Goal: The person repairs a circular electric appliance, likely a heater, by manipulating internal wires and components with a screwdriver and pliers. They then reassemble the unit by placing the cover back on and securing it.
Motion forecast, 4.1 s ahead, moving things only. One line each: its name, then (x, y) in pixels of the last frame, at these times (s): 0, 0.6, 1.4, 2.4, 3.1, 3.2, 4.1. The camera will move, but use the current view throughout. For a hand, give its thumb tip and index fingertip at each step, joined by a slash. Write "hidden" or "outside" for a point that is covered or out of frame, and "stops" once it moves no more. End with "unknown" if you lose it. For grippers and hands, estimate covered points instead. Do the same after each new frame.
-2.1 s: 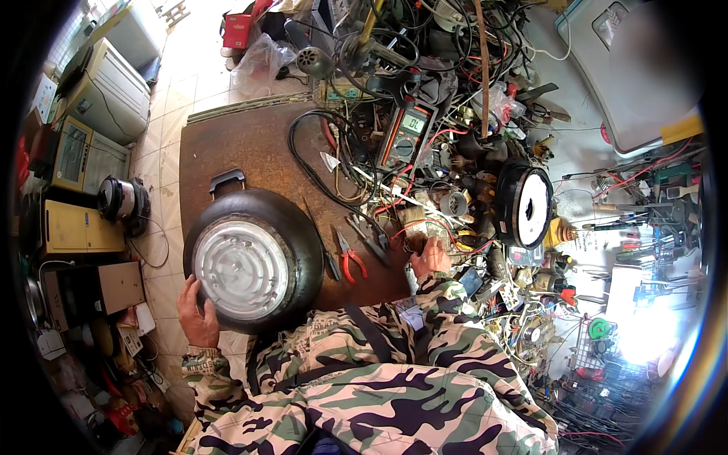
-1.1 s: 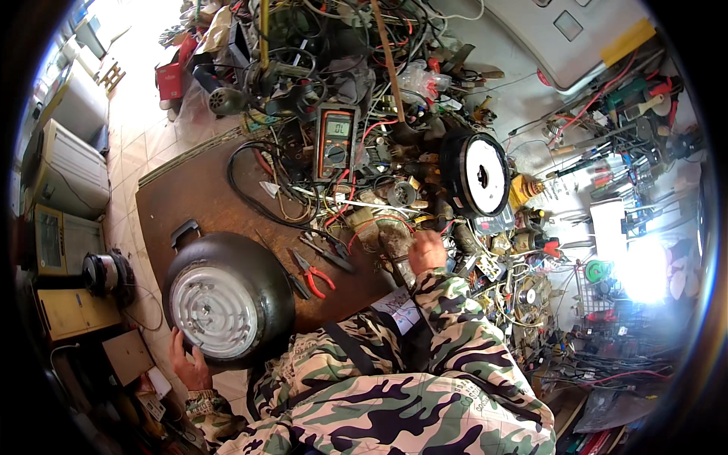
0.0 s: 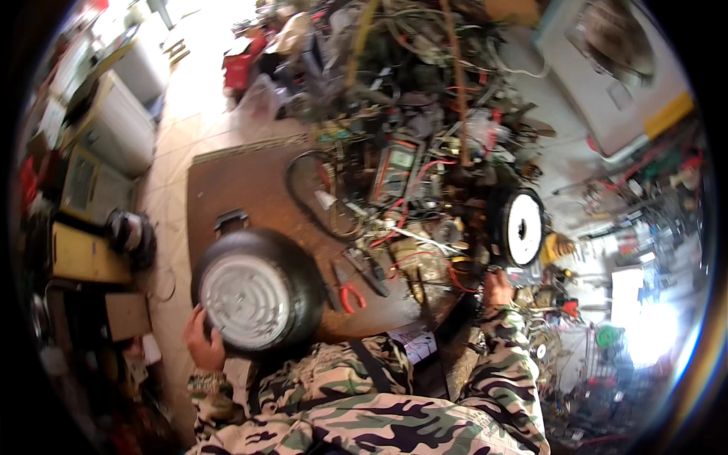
red-tipped multimeter probe with red lead: hidden (398, 311) (347, 318) (278, 305) (255, 302) (255, 301) (243, 315)
multimeter probe with black lead: hidden hidden (300, 351) (195, 340) (215, 338) (215, 337) (208, 347)
left hand: (215, 331)/(205, 309) (241, 339)/(229, 319) (304, 358)/(303, 352) (200, 335)/(192, 324) (218, 332)/(218, 321) (217, 333)/(219, 322) (212, 338)/(216, 327)
right hand: (488, 280)/(488, 276) (395, 269)/(394, 284) (362, 251)/(356, 273) (266, 311)/(257, 298) (243, 306)/(236, 294) (242, 307)/(236, 295) (236, 318)/(223, 307)

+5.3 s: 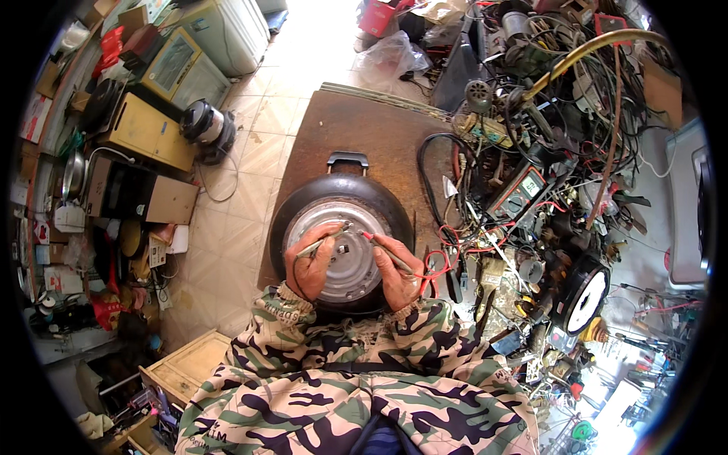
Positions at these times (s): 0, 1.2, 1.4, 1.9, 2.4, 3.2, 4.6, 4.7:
red-tipped multimeter probe with red lead: (389, 253) (401, 300) (401, 298) (394, 301) (393, 301) (543, 333) hidden hidden
multimeter probe with black lead: (318, 242) (315, 310) (313, 309) (309, 308) (310, 307) (397, 303) hidden hidden
left hand: (326, 240)/(334, 228) (327, 309)/(335, 298) (326, 307)/(334, 298) (317, 306)/(328, 299) (316, 304)/(325, 297) (400, 314)/(381, 314) (306, 241)/(299, 226) (306, 241)/(299, 226)
right hand: (374, 253)/(373, 237) (388, 302)/(382, 291) (388, 303)/(382, 291) (382, 304)/(374, 294) (380, 304)/(372, 294) (543, 318)/(539, 303) (514, 288)/(519, 290) (507, 289)/(510, 290)

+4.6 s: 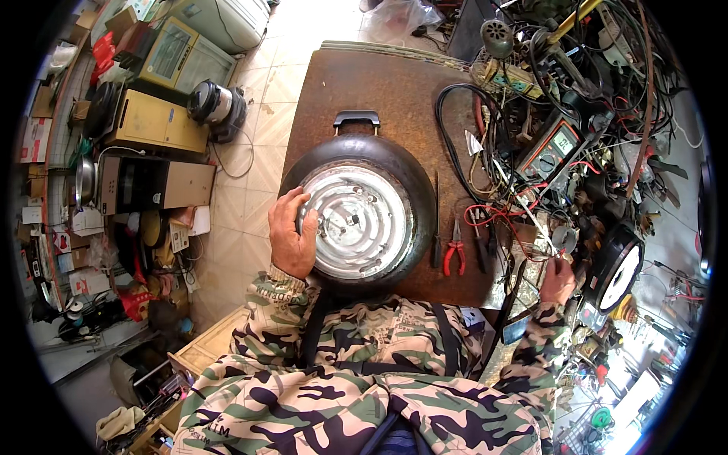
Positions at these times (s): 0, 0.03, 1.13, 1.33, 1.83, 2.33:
right hand: (549, 259)/(553, 261) (541, 260)/(544, 261) (388, 220)/(392, 209) (388, 220)/(392, 209) (391, 219)/(394, 211) (394, 219)/(397, 214)

